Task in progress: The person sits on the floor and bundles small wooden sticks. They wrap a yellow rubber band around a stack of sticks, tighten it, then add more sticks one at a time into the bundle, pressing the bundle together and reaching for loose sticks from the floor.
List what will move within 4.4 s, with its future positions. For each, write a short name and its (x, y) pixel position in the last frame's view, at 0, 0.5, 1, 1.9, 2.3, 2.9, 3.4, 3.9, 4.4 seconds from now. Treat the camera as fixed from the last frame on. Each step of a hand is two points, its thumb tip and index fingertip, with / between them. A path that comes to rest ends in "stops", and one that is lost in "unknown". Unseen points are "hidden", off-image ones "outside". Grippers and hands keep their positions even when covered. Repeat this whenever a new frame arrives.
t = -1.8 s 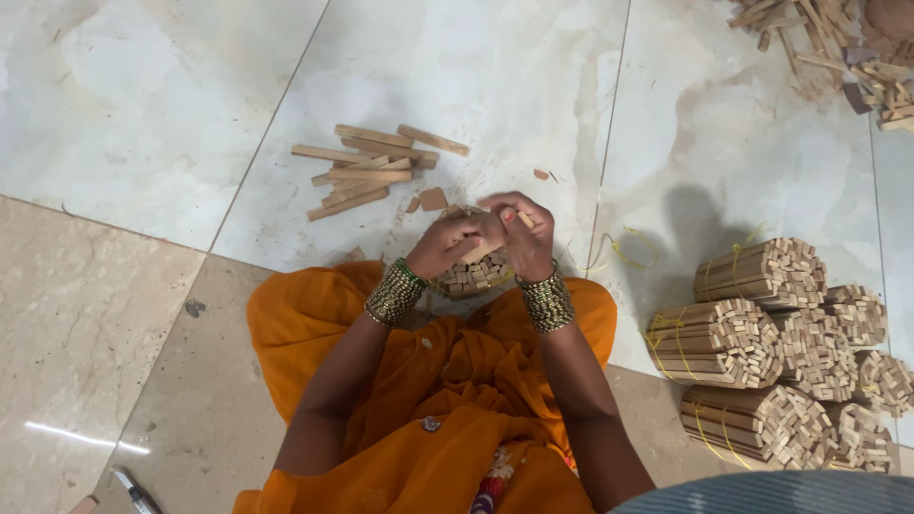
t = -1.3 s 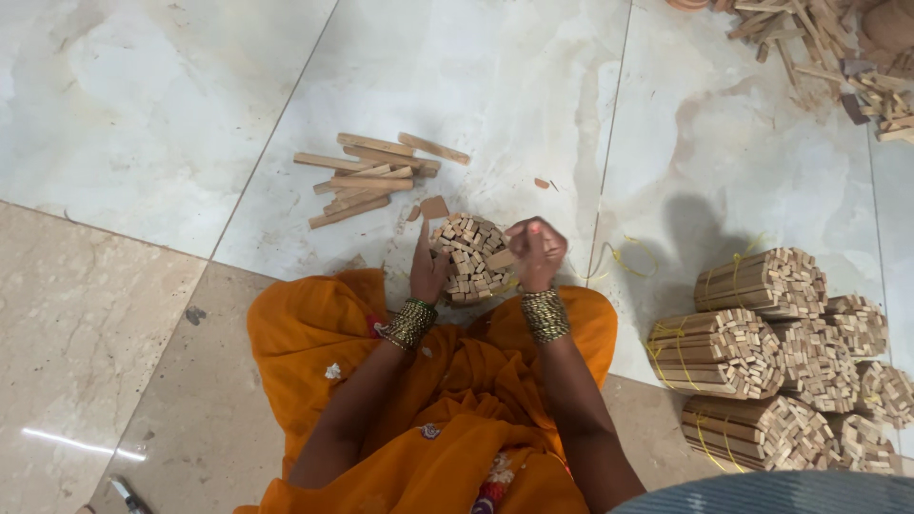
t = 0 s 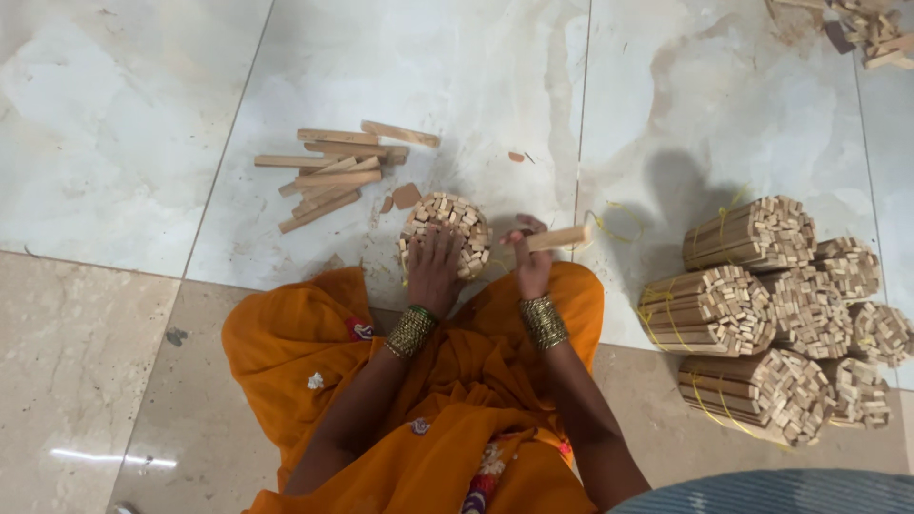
flat wooden stick: (551, 238) (505, 242) (487, 260) (486, 259) (488, 260) (486, 240) (478, 236) (472, 225) (464, 212)
left hand: (469, 280)/(457, 235) (460, 302)/(462, 272) (449, 297)/(451, 271) (449, 250)/(438, 218) (445, 229)/(429, 189) stops
right hand: (514, 234)/(516, 217) (514, 270)/(521, 237) (502, 282)/(494, 254) (511, 282)/(491, 253) (511, 282)/(490, 254) (507, 258)/(492, 236) (487, 249)/(485, 240) (468, 252)/(460, 253) (465, 175)/(463, 168)

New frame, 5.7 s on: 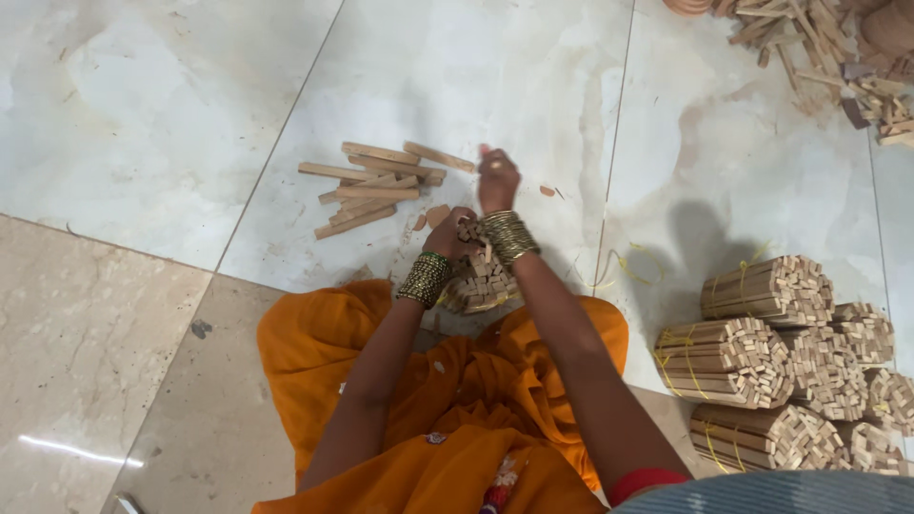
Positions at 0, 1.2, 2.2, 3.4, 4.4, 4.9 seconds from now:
flat wooden stick: hidden (557, 233) (531, 252) (527, 274) (531, 280) (528, 257)
left hand: (488, 250)/(478, 208) (490, 273)/(471, 245) (467, 264)/(467, 239) (475, 263)/(471, 235) (489, 272)/(464, 235) (487, 275)/(467, 241)
right hand: (483, 132)/(482, 152) (584, 208)/(555, 206) (542, 235)/(519, 241) (534, 260)/(517, 271) (528, 264)/(516, 274) (545, 239)/(528, 252)

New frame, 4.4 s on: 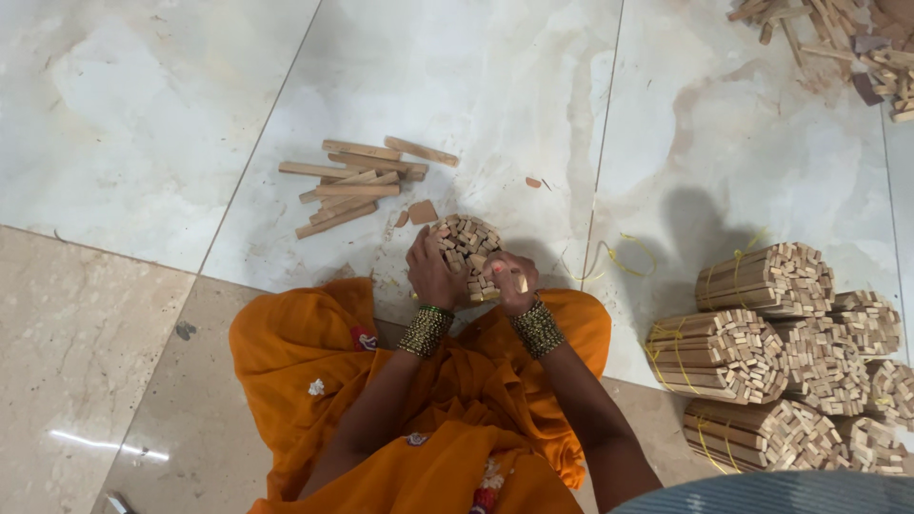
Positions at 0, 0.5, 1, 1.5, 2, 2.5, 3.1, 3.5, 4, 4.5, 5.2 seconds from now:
flat wooden stick: (504, 276) (499, 252) (495, 234) (493, 224) (511, 231) (502, 216) (512, 232) (496, 219) (476, 223) (433, 242) (526, 221)
left hand: (467, 268)/(438, 231) (464, 271)/(442, 237) (465, 270)/(445, 238) (465, 271)/(447, 238) (468, 268)/(444, 231) (467, 270)/(457, 242) (466, 272)/(457, 243) (465, 274)/(458, 249) (464, 273)/(454, 249) (461, 267)/(451, 244) (471, 253)/(460, 218)
right hand: (499, 260)/(489, 270) (515, 233)/(500, 247) (488, 211)/(491, 207) (508, 181)/(495, 205) (526, 189)/(511, 210) (516, 168)/(506, 184) (540, 192)/(522, 217) (497, 178)/(492, 197) (450, 197)/(462, 208) (413, 224)/(429, 223) (555, 177)/(533, 197)

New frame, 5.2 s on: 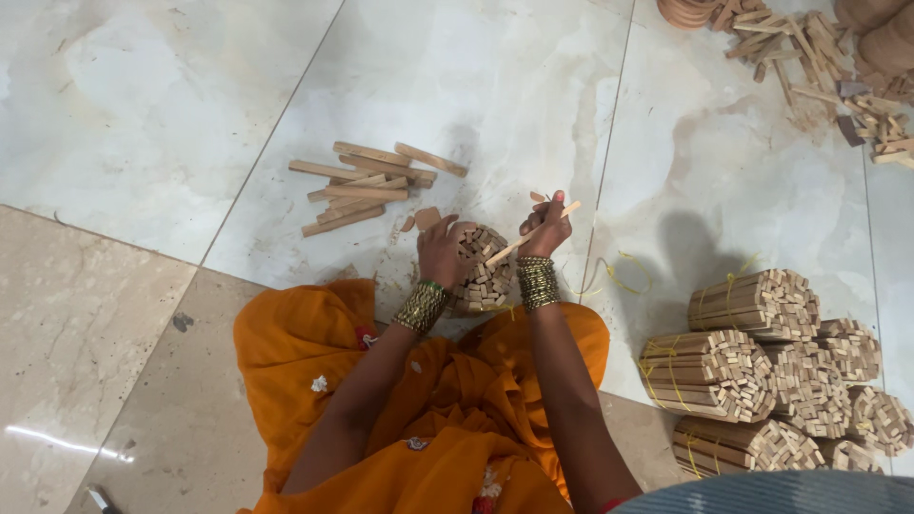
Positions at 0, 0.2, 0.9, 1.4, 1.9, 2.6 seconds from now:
flat wooden stick: (534, 233) (527, 231) (522, 240) (555, 241) (546, 253) (519, 244)
left hand: (477, 261)/(469, 225) (479, 257)/(475, 220) (476, 244)/(472, 215) (473, 253)/(466, 226) (494, 310)/(482, 273) (490, 318)/(486, 273)
right hand: (565, 192)/(542, 210) (562, 198)/(539, 215) (554, 208)/(532, 225) (591, 210)/(568, 223) (584, 222)/(568, 226) (547, 215)/(522, 228)

